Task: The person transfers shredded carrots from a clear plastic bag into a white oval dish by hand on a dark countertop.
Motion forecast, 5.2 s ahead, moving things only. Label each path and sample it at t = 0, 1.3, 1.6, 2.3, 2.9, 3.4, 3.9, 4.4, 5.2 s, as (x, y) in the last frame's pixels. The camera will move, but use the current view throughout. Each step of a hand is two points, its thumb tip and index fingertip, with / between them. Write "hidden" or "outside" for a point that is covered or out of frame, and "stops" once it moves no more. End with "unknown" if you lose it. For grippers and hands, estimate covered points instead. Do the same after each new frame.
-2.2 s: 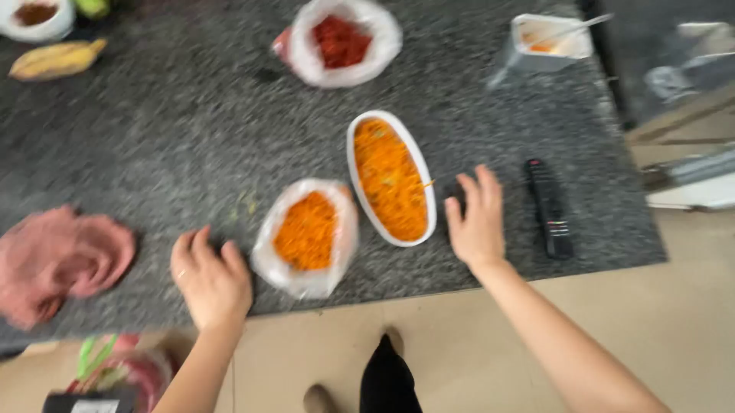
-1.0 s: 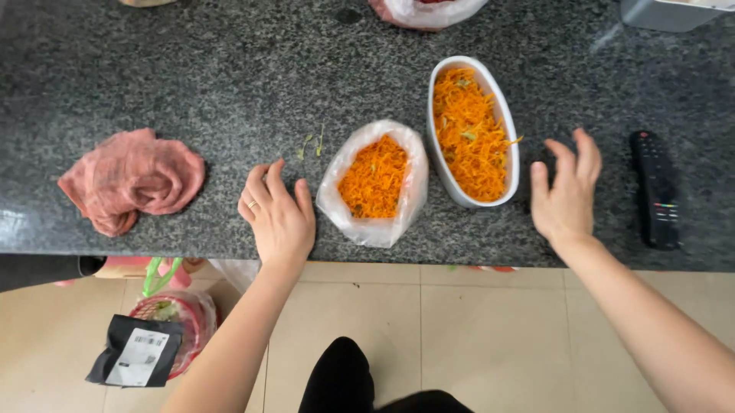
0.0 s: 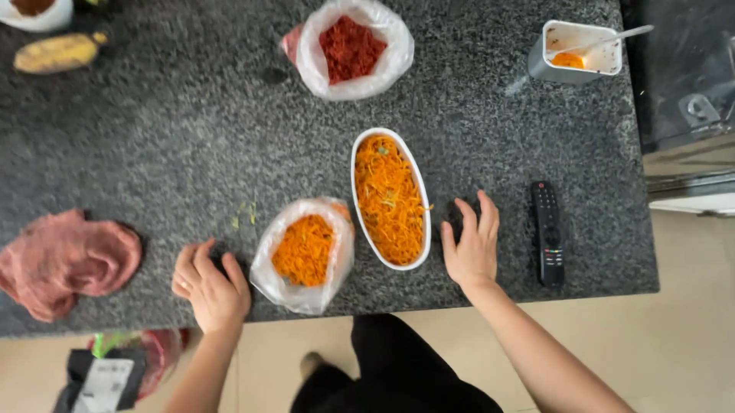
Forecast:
pinch of shredded carrot: hidden hidden hidden (299, 271) (298, 265) (332, 246) (384, 246) (389, 243) (397, 237)
left hand: (229, 260)/(210, 246) (334, 246)/(341, 236) (343, 261)/(347, 255) (300, 283)/(296, 277) (291, 269)/(288, 266) (322, 254)/(319, 244) (384, 258)/(376, 248) (380, 247)/(381, 244) (389, 235)/(388, 234)
right hand: (445, 225)/(460, 201) (446, 291)/(449, 280) (429, 297)/(430, 287) (356, 302)/(359, 291) (332, 274)/(332, 266) (342, 252)/(339, 243) (393, 247)/(394, 238) (402, 243)/(400, 243) (411, 239)/(411, 233)

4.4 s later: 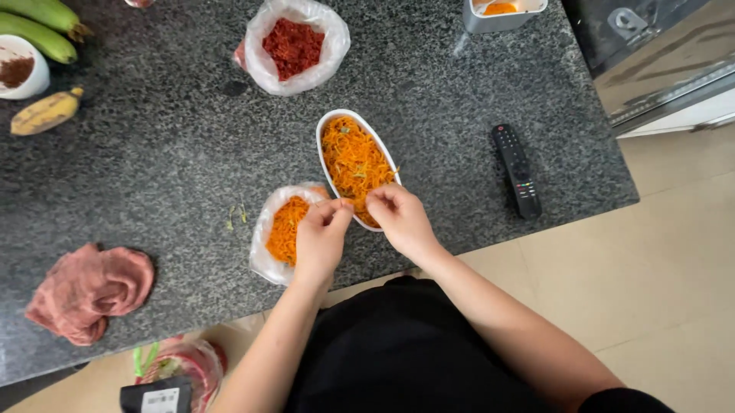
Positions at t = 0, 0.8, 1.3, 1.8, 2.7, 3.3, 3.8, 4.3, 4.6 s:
pinch of shredded carrot: hidden hidden hidden hidden hidden hidden (319, 220) (313, 199) (318, 201)
left hand: (348, 208)/(351, 206) (354, 195)/(356, 196) (354, 193)/(350, 195) (361, 198)/(353, 193) (354, 194)/(344, 195) (302, 248)/(297, 248) (314, 229)/(318, 227) (310, 211)/(317, 201) (285, 240)/(280, 229)
right hand: (370, 200)/(369, 202) (377, 195)/(378, 190) (375, 193)/(376, 186) (370, 200)/(375, 192) (383, 195)/(389, 194) (364, 213)/(365, 205) (337, 223)/(337, 215) (367, 206)/(373, 199) (379, 205)/(386, 200)

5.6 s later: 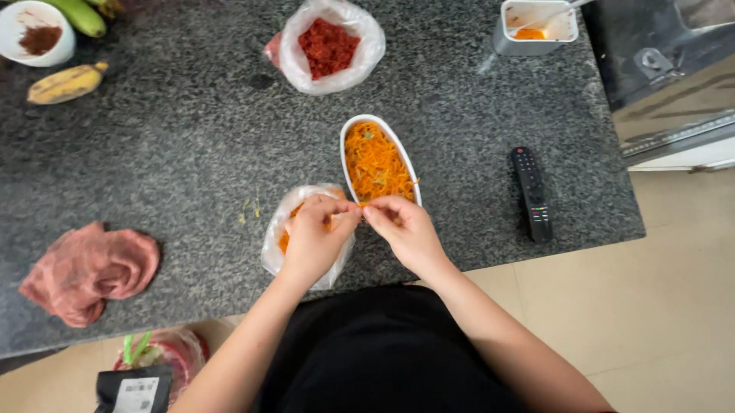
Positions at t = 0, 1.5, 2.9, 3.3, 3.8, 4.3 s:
clear plastic bag of orange shreds: (299, 235) (299, 235) (304, 232) (307, 228) (312, 226) (332, 222)
left hand: (358, 215)/(353, 209) (272, 251)/(268, 242) (260, 241)/(263, 211) (262, 241)/(258, 208) (268, 240)/(264, 207) (301, 236)/(293, 229)
right hand: (369, 213)/(365, 208) (365, 195)/(366, 188) (285, 240)/(285, 227) (292, 230)/(298, 222) (293, 227)/(298, 218) (323, 222)/(326, 219)

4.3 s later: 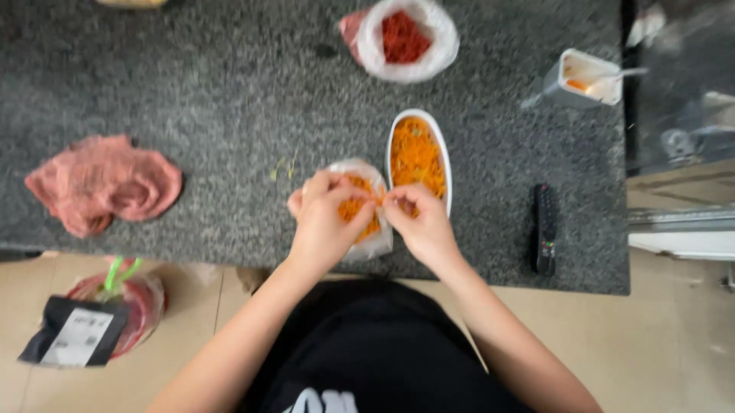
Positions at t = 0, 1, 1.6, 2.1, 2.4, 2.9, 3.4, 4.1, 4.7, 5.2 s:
clear plastic bag of orange shreds: (357, 210) (357, 210) (357, 210) (357, 210) (357, 210) (361, 214) (360, 213) (360, 207) (360, 218) (372, 192)
pinch of shredded carrot: (380, 198) (489, 192) (482, 186) hidden hidden hidden hidden hidden hidden hidden
left hand: (371, 211)/(365, 202) (487, 189)/(480, 191) (482, 190)/(474, 182) (472, 174)/(472, 155) (380, 179)/(383, 167) (351, 199)/(321, 164) (335, 190)/(327, 164) (329, 188)/(315, 160) (340, 186)/(330, 158) (368, 181)/(362, 163)
right hand: (387, 205)/(389, 202) (495, 199)/(496, 194) (485, 192)/(488, 197) (499, 213)/(502, 213) (482, 222)/(485, 216) (380, 197)/(372, 181) (372, 197)/(371, 186) (406, 195)/(415, 193) (368, 198)/(376, 191) (422, 197)/(418, 196)

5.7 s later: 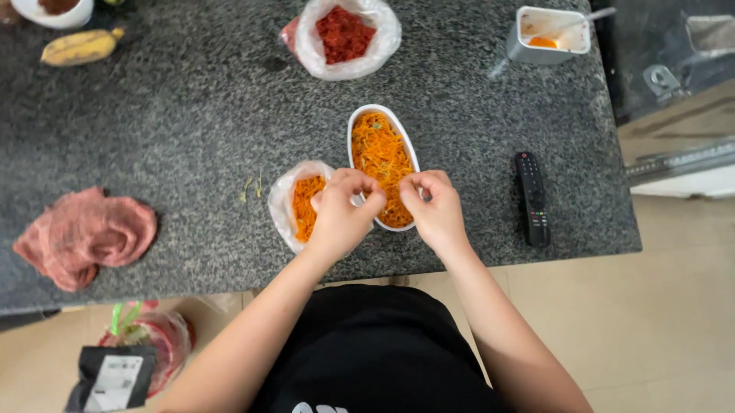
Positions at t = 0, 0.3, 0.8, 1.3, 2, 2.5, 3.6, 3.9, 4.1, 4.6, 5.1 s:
pinch of shredded carrot: (390, 187) (403, 184) (404, 189) (404, 192) (404, 190) (409, 186) hidden hidden hidden hidden hidden
left hand: (380, 195)/(375, 193) (393, 189)/(388, 187) (401, 197)/(395, 192) (403, 199)/(397, 192) (400, 197)/(392, 189) (402, 192)/(398, 183) (387, 210)/(379, 206) (366, 212)/(356, 189) (286, 220)/(266, 208) (276, 234)/(285, 226) (269, 229)/(286, 224)
right hand: (403, 188)/(404, 187) (413, 189)/(415, 181) (409, 193)/(413, 188) (407, 196)/(412, 194) (408, 194)/(411, 186) (415, 193)/(420, 183) (414, 208)/(416, 194) (403, 212)/(409, 197) (392, 206)/(395, 188) (293, 241)/(285, 219) (288, 230)/(290, 211)

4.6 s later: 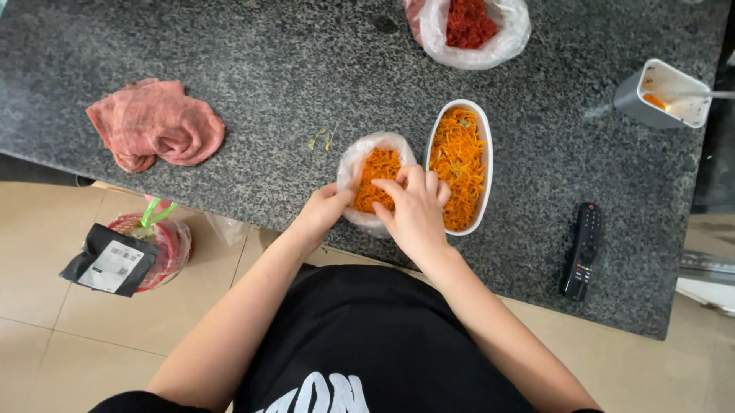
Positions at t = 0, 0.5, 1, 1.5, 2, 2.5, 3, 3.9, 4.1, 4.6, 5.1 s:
clear plastic bag of orange shreds: (376, 181) (377, 178) (391, 184) stops
pinch of shredded carrot: hidden hidden (400, 175) (468, 195) (510, 212) (513, 205) (504, 210) hidden hidden hidden hidden
left hand: (351, 195)/(357, 190) (346, 187)/(360, 189) (363, 183)/(349, 158) (462, 190)/(458, 192) (501, 212)/(494, 205) (511, 206)/(502, 206) (502, 209)/(493, 204) (423, 187)/(433, 160) (360, 192)/(340, 163) (361, 215)/(368, 203) (365, 212)/(372, 207)
right hand: (375, 209)/(376, 185) (371, 196)/(379, 179) (406, 183)/(408, 182) (475, 204)/(474, 199) (520, 213)/(525, 212) (520, 209)/(517, 207) (509, 214)/(513, 210) (485, 219)/(489, 211) (449, 210)/(452, 200) (391, 223)/(396, 200) (381, 214)/(403, 202)

